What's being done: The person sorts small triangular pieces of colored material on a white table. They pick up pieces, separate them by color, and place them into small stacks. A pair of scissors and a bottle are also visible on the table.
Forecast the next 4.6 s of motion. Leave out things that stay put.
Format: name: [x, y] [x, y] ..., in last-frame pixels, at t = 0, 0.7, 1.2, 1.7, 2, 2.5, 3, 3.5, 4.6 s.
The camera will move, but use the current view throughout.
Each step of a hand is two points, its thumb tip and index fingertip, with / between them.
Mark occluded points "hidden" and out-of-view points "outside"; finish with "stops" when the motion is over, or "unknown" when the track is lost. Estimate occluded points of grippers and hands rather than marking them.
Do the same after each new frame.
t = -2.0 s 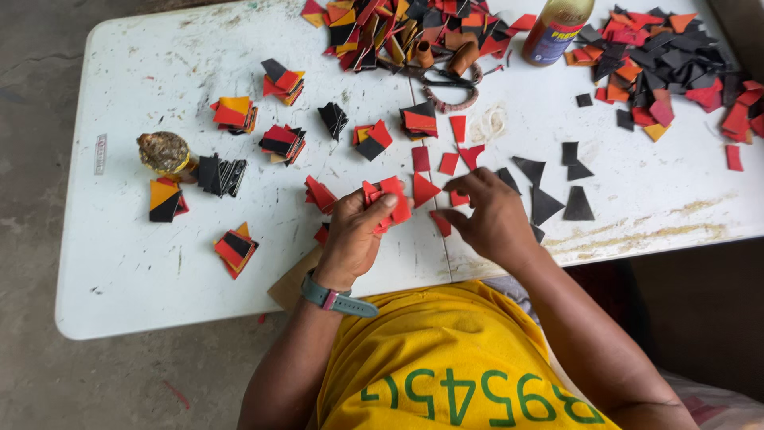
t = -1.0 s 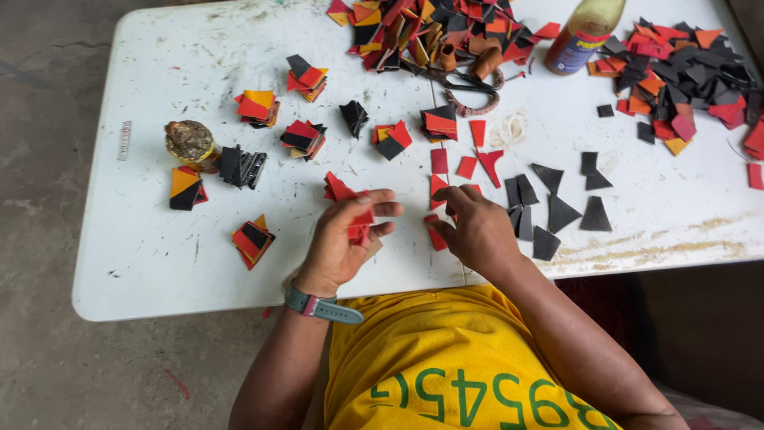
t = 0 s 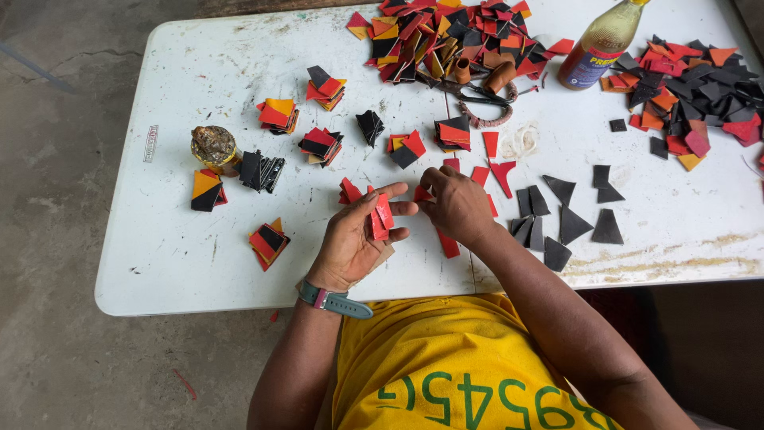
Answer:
bunch of red leather pieces with a curved piece: [381, 216] [365, 205] [353, 208] [355, 208] [358, 208] [401, 205] [411, 185] [391, 187] [423, 198]
wide red leather wedge: [423, 193] [412, 192] [409, 186] [409, 187] [457, 197] stops
left hand: [370, 193]/[400, 186] [350, 184]/[377, 170] [338, 188]/[366, 174] [343, 189]/[368, 175] [345, 189]/[369, 175] [385, 172]/[423, 159] [392, 159]/[425, 140] [414, 185]/[423, 188] [456, 187]/[453, 195]
right hand: [421, 203]/[425, 184] [422, 208]/[408, 166] [415, 202]/[399, 158] [424, 209]/[400, 160] [423, 201]/[413, 153] [401, 232]/[398, 196] [436, 256]/[442, 248] [450, 251]/[444, 245] [467, 210]/[465, 184]

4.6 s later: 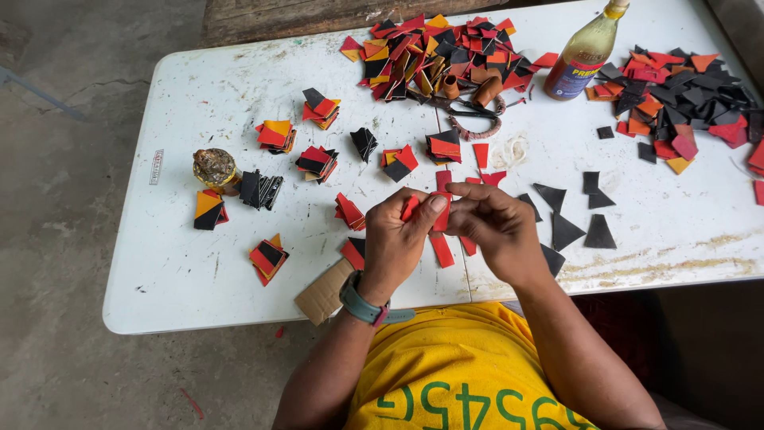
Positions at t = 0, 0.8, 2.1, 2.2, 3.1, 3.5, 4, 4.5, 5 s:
bunch of red leather pieces with a curved piece: [409, 209] [415, 210] [416, 236] [415, 225] [412, 236] [418, 247] [415, 246] [381, 245] [336, 238]
short red leather strip: [441, 215] [449, 212] [452, 214] [449, 212] [451, 224] [460, 233] [456, 231] [424, 220] [413, 220]
left hand: [440, 198]/[439, 205] [444, 209]/[446, 208] [452, 250]/[443, 238] [446, 227]/[443, 233] [442, 235]/[437, 241] [447, 249]/[439, 244] [441, 249]/[436, 251] [403, 250]/[406, 244] [312, 211]/[352, 212]
right hand: [453, 219]/[451, 194] [466, 197]/[461, 201] [465, 198]/[461, 198] [461, 197]/[457, 187] [470, 230]/[479, 144] [461, 223]/[459, 158] [454, 248]/[452, 166] [433, 228]/[427, 170] [419, 225]/[396, 183]

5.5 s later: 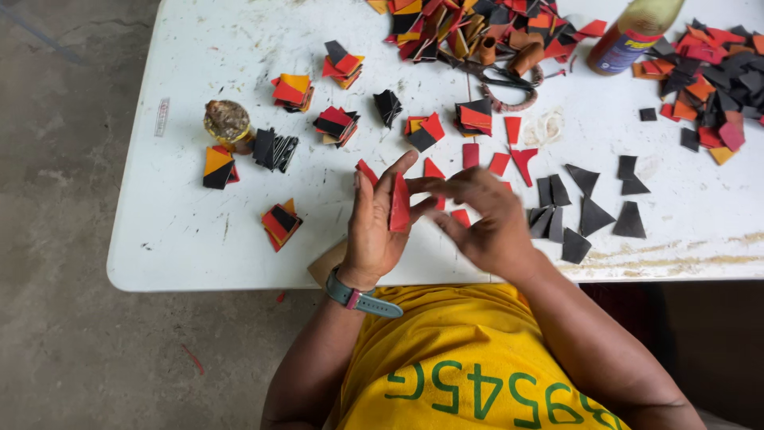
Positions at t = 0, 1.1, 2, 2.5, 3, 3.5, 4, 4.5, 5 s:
bunch of red leather pieces with a curved piece: [399, 203] [480, 185] [484, 183] [497, 180] [521, 177] [518, 168] [508, 176] [516, 160] [505, 168]
small red leather triangle: hidden [600, 116] [617, 132] stops
left hand: [353, 173]/[416, 151] [461, 155]/[481, 167] [463, 158]/[481, 167] [469, 153]/[487, 157] [493, 145]/[515, 157] [490, 133]/[508, 136] [496, 148]/[511, 159] [512, 173]/[505, 161] [495, 165]/[475, 178]
right hand: [430, 218]/[437, 186] [585, 122]/[592, 116] [597, 129]/[581, 100] [658, 72]/[617, 90] [519, 206]/[491, 174] [536, 181]/[510, 159] [498, 176]/[480, 172] [506, 176]/[492, 175] [522, 176]/[515, 159]

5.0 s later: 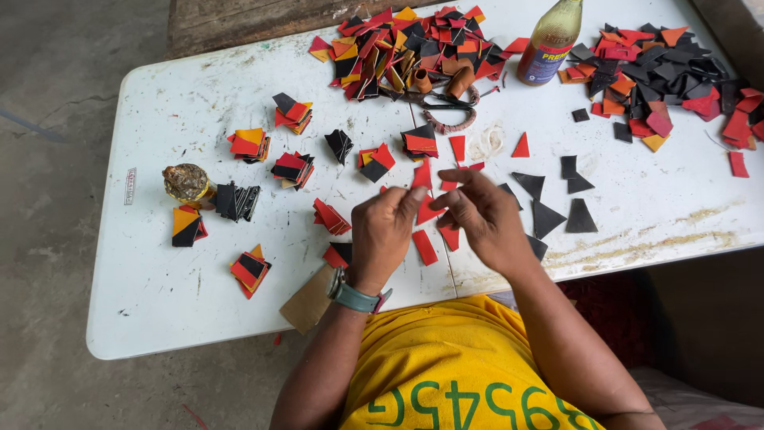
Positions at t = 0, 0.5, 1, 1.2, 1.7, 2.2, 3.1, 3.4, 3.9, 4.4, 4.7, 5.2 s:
bunch of red leather pieces with a curved piece: [426, 195] [453, 200] [468, 210] [459, 213] [508, 148] [490, 147] stops
small red leather triangle: [521, 147] [521, 147] [521, 147] [521, 147] [515, 146] [512, 146] [476, 205] [469, 212] [460, 210] [457, 212] [452, 228] [449, 234]
left hand: [424, 191]/[413, 204] [451, 220]/[454, 236] [471, 232]/[477, 232] [449, 207]/[460, 223] [467, 245]/[466, 242] [422, 225]/[423, 214] [467, 207]/[463, 210] [463, 213]/[456, 213] [453, 211]/[449, 213] [473, 218]/[453, 216] [459, 219]/[448, 230] [442, 226]/[444, 232]
right hand: [450, 198]/[443, 182] [461, 189]/[459, 202] [478, 185]/[474, 196] [477, 190]/[470, 200] [513, 136]/[509, 144] [514, 124]/[515, 116] [490, 190]/[486, 152] [477, 198]/[475, 146] [479, 203]/[474, 154] [469, 217]/[470, 169] [464, 229]/[467, 186] [468, 226]/[461, 186]

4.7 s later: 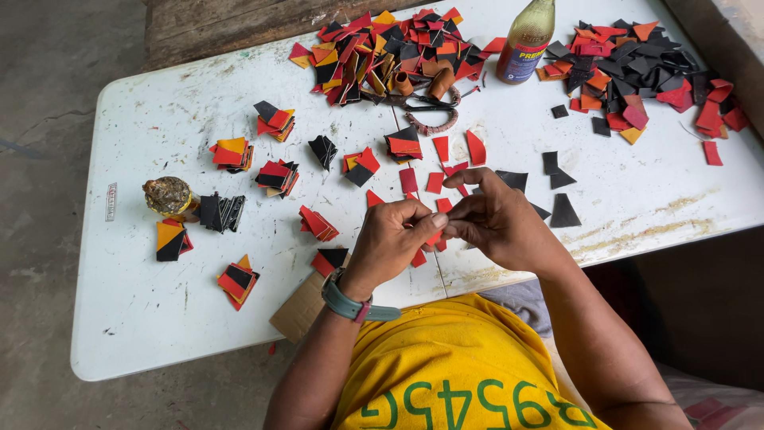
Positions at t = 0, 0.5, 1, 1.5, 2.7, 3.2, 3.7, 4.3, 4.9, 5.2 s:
small red leather triangle: [438, 229] [436, 235] [436, 228] [451, 240] [506, 147] stops
red leather triangle: [374, 199] [374, 199] [374, 199] [374, 199] [374, 199] [358, 208] [358, 201] [363, 207] stops
left hand: [443, 220]/[434, 232] [427, 228]/[430, 233] [425, 224]/[423, 230] [440, 239]/[433, 246] [339, 261]/[321, 268] [356, 186]/[368, 131] [358, 178]/[372, 127] [356, 188]/[367, 134] [363, 193]/[363, 137] [362, 191]/[364, 139]
right hand: [448, 230]/[450, 187] [453, 227]/[444, 188] [445, 223]/[450, 180] [490, 214]/[490, 188] [526, 131]/[522, 107] [381, 234]/[369, 214] [380, 226]/[372, 210] [385, 229]/[367, 207] [386, 232]/[378, 210] [380, 234]/[367, 200]

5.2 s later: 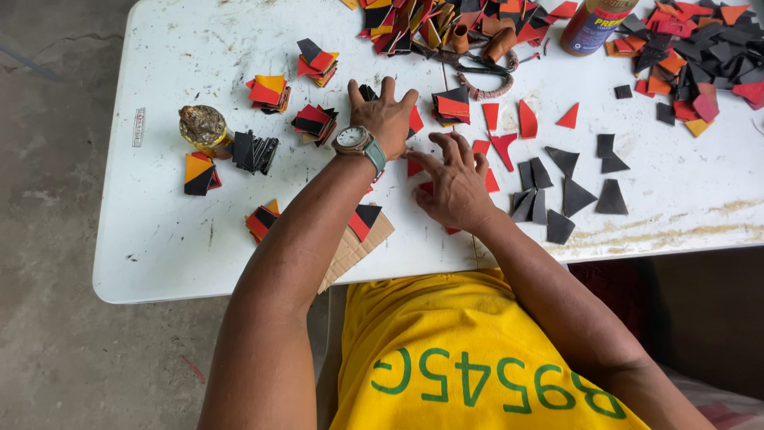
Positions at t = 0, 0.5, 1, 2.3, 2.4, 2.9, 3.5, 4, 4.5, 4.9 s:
short red leather strip: [426, 188] [421, 181] [427, 198] [418, 197] [418, 197] [417, 204] [427, 199] [434, 191] [421, 199] [421, 199]
left hand: [404, 151]/[414, 94] [407, 153]/[411, 94] [406, 158]/[409, 97] [399, 150]/[407, 103] [404, 151]/[406, 102] [407, 152]/[406, 102] [407, 157]/[409, 101] [406, 159]/[408, 99] [410, 157]/[407, 98] [404, 135]/[393, 67]
right hand: [421, 196]/[412, 158] [423, 195]/[416, 165] [425, 212]/[417, 167] [428, 193]/[411, 162] [429, 194]/[411, 181] [423, 197]/[417, 180] [435, 189]/[419, 164] [453, 191]/[441, 151] [427, 189]/[409, 143] [427, 188]/[409, 142]

